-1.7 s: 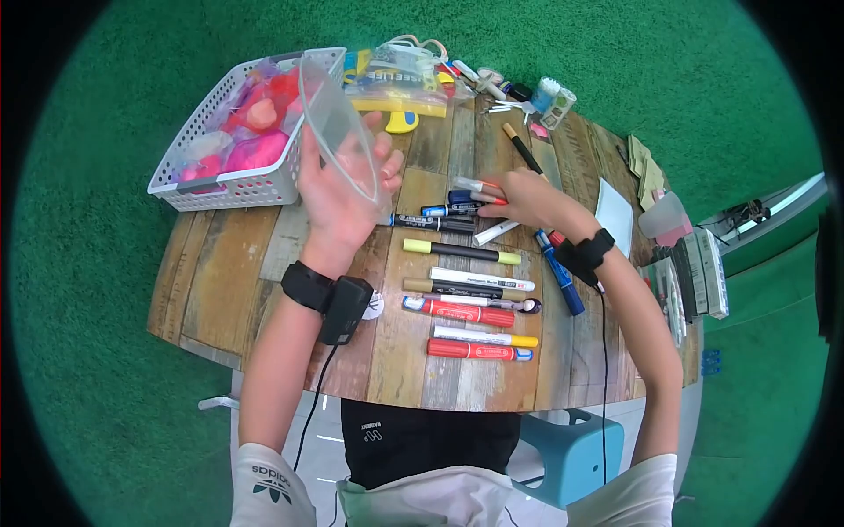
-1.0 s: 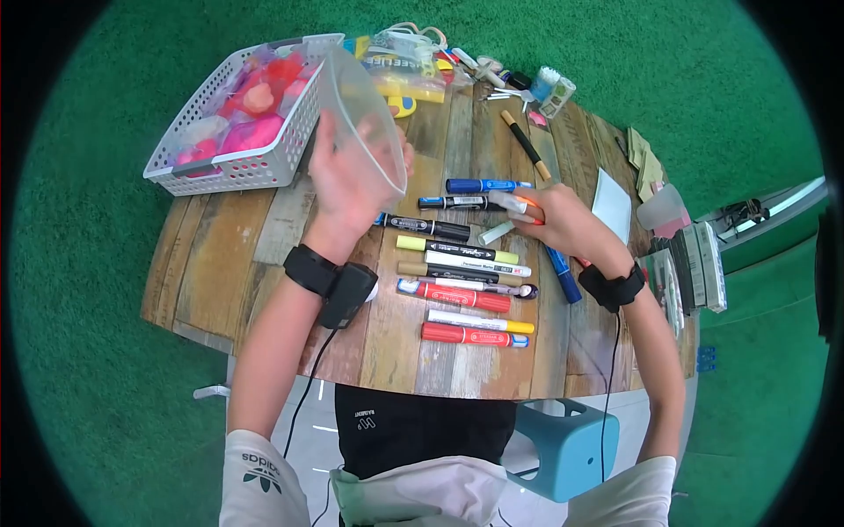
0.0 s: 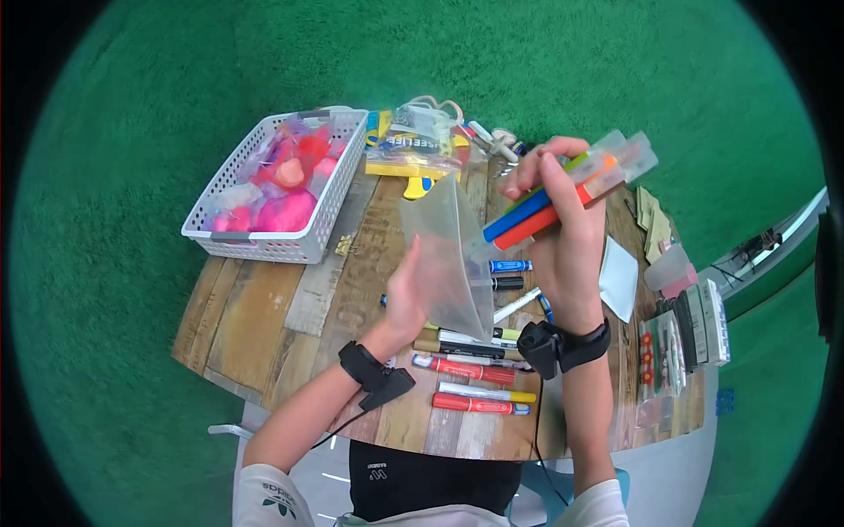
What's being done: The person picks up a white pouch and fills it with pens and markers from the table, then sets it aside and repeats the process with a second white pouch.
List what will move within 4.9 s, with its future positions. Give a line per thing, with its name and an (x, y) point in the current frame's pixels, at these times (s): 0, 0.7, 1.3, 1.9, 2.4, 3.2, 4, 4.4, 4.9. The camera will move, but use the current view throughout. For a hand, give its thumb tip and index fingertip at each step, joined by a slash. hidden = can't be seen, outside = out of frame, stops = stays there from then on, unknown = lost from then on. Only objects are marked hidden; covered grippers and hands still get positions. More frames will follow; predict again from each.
translucent white pouch: (448, 257) (439, 251) (436, 263) (417, 251) (422, 251) (439, 260) (424, 249) (429, 246) (427, 238)
bunch of colored markers with clear caps: (567, 192) (558, 189) (511, 191) (482, 201) (462, 245) (457, 261) (434, 253) (449, 251) (438, 253)
left hand: (403, 234)/(446, 241) (401, 233)/(441, 241) (405, 230)/(436, 226) (390, 229)/(421, 217) (391, 231)/(425, 225) (415, 235)/(444, 229) (398, 227)/(430, 217) (420, 234)/(437, 222) (425, 244)/(435, 227)
right hand: (551, 159)/(544, 150) (524, 173)/(515, 153) (483, 184)/(471, 167) (450, 211)/(451, 189) (472, 197)/(462, 183) (467, 218)/(467, 188) (449, 238)/(448, 223) (459, 221)/(465, 203) (447, 235)/(459, 223)

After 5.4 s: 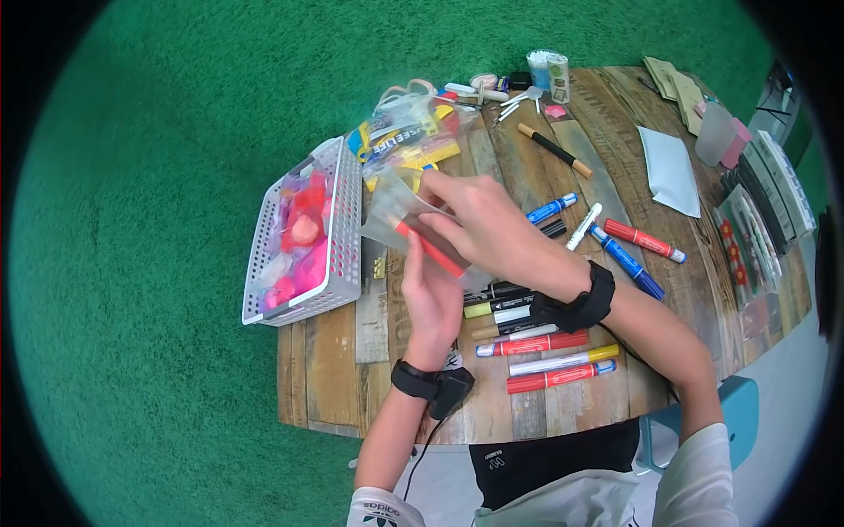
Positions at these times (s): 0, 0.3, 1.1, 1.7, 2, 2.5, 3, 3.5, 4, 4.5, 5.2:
translucent white pouch: (415, 231) (417, 232) (416, 232) (418, 227) (414, 223) (418, 229) (413, 230) (424, 261) (440, 239) (444, 237) (453, 237)
bunch of colored markers with clear caps: (427, 246) (430, 251) (427, 252) (423, 247) (414, 236) (423, 243) (407, 238) (426, 253) (443, 244) (448, 246) (455, 243)
left hand: (409, 234)/(428, 206) (413, 233)/(430, 206) (412, 233)/(431, 206) (403, 236)/(420, 207) (395, 237)/(413, 210) (395, 235)/(416, 208) (379, 246)/(408, 215) (389, 238)/(412, 209) (390, 238)/(429, 208) (404, 237)/(443, 209) (382, 240)/(443, 204)
right hand: (426, 216)/(434, 201) (428, 221)/(431, 201) (431, 214)/(435, 199) (425, 229)/(435, 208) (424, 241)/(443, 223) (430, 232)/(448, 212) (415, 277)/(433, 256) (432, 254)/(438, 215) (445, 228)/(452, 197) (452, 228)/(458, 183) (451, 233)/(460, 180)

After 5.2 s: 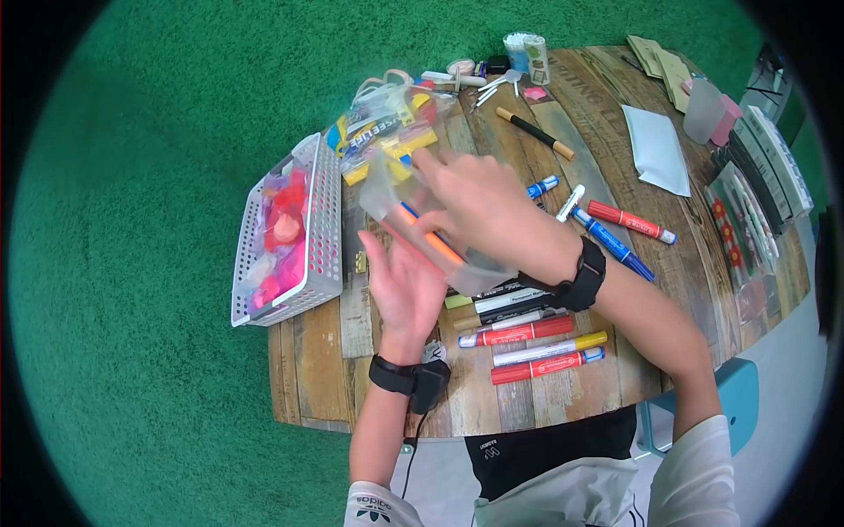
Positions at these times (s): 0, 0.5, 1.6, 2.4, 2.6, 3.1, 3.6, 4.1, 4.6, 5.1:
translucent white pouch: (425, 228) (426, 234) (424, 241) (406, 234) (414, 230) (411, 227) (417, 225) (417, 228) (417, 229) (406, 229)
bunch of colored markers with clear caps: (427, 233) (425, 239) (426, 242) (406, 236) (409, 240) (406, 244) (410, 241) (407, 236) (410, 239) (404, 233)
left hand: (353, 235)/(412, 194) (356, 240)/(406, 199) (372, 233)/(408, 198) (361, 234)/(397, 208) (364, 232)/(404, 209) (361, 236)/(397, 207) stops
right hand: (424, 224)/(430, 169) (421, 230)/(430, 186) (423, 244)/(424, 193) (545, 219)/(547, 208) (584, 267)/(574, 254) (560, 324)/(544, 311) (578, 303)/(572, 298) (573, 295)/(568, 290) (564, 300)/(560, 290) (541, 310)/(539, 296)

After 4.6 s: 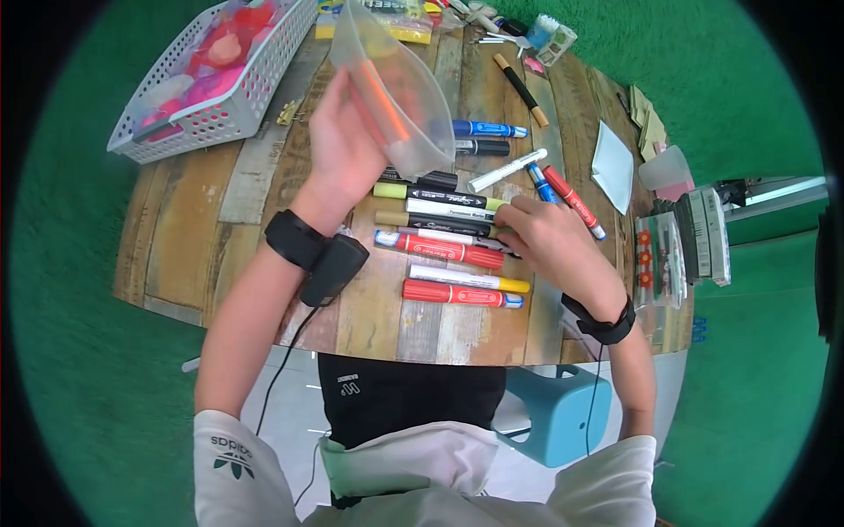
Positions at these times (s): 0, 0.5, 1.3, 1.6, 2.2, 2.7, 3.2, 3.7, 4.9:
translucent white pouch: (393, 95) (380, 90) (383, 91) (401, 100) (403, 98) (404, 90) (406, 93) (408, 102) (341, 90)
bunch of colored markers with clear caps: (378, 101) (376, 93) (380, 97) (389, 104) (386, 114) (388, 111) (389, 113) (397, 117) (344, 91)
black marker with gold cap: (442, 224) (438, 223) (524, 174) (486, 134) (405, 89) (400, 104) (401, 108) (410, 117) (340, 99)
left hand: (339, 72)/(387, 65) (336, 69)/(384, 63) (331, 68)/(379, 61) (344, 68)/(393, 65) (366, 80)/(413, 74) (358, 76)/(400, 73) (359, 74)/(401, 79) (371, 77)/(404, 89) (305, 77)/(349, 74)
right hand: (508, 235)/(509, 224) (481, 236)/(485, 221) (576, 216)/(583, 193) (552, 184)/(563, 176) (439, 138)/(456, 103) (465, 173)/(470, 142) (466, 183)/(463, 168) (462, 190)/(447, 171) (513, 165)/(512, 154)

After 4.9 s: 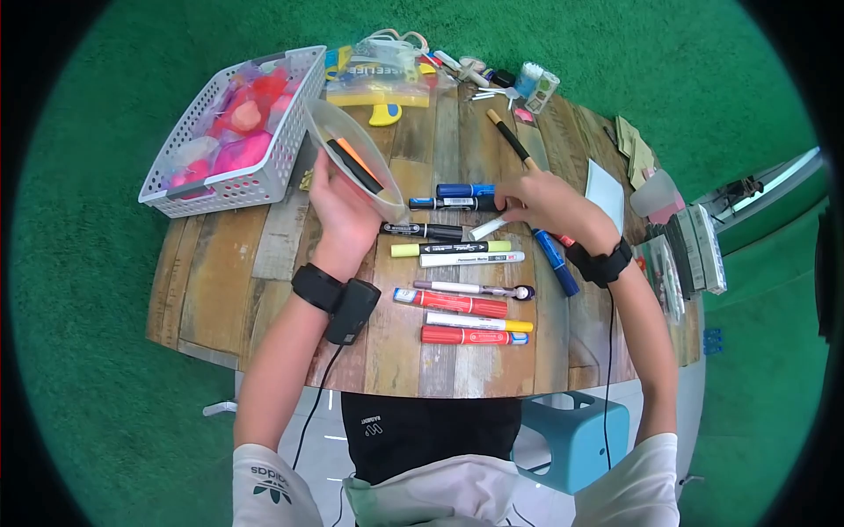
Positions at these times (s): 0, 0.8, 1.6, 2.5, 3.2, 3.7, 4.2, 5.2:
translucent white pouch: (356, 161) (399, 168) (407, 165) (398, 162) (394, 166) (392, 164) (396, 175) (400, 173)
bunch of colored markers with clear caps: (359, 162) (399, 173) (402, 189) (390, 185) (387, 193) (386, 191) (384, 192) (380, 195)
black marker with gold cap: (355, 167) (393, 176) (408, 179) (397, 170) (394, 181) (393, 179) (389, 181) (387, 186)
white marker: (496, 224) (495, 100) (423, 145) (419, 148) (415, 160) (414, 155) (418, 173) (400, 169)
left hand: (324, 149)/(362, 145) (360, 146)/(399, 140) (388, 147)/(417, 137) (370, 151)/(394, 136) (369, 144)/(393, 134) (367, 141)/(393, 133) (357, 142)/(395, 132) (349, 142)/(384, 141)
right hand: (509, 216)/(507, 207) (483, 108)/(482, 96) (447, 172)/(449, 153) (457, 179)/(449, 158) (455, 185)/(448, 170) (450, 182)/(445, 162) (445, 184)/(449, 167) (451, 208)/(443, 211)

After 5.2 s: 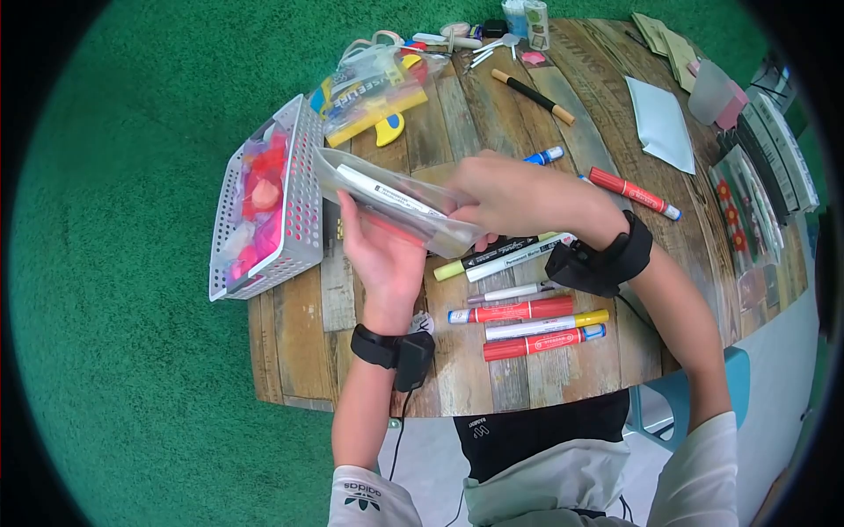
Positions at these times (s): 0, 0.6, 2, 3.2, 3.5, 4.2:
translucent white pouch: (400, 204) (403, 208) (459, 211) (438, 202) (436, 203) (386, 214)
bunch of colored markers with clear caps: (396, 229) hidden (431, 231) (413, 228) (413, 229) hidden
black marker with gold cap: (398, 217) (396, 214) (443, 220) (427, 219) (426, 221) hidden
white marker: (398, 199) (394, 206) (460, 215) (439, 208) (438, 209) (391, 214)
left hand: (339, 196)/(377, 174) (334, 197)/(383, 176) (414, 195)/(451, 177) (398, 187)/(422, 162) (398, 188)/(428, 168) (329, 204)/(374, 180)
right hand: (464, 221)/(461, 224) (446, 242)/(467, 255) (431, 169)/(460, 175) (446, 196)/(458, 185) (452, 208)/(471, 208) (458, 256)/(468, 239)

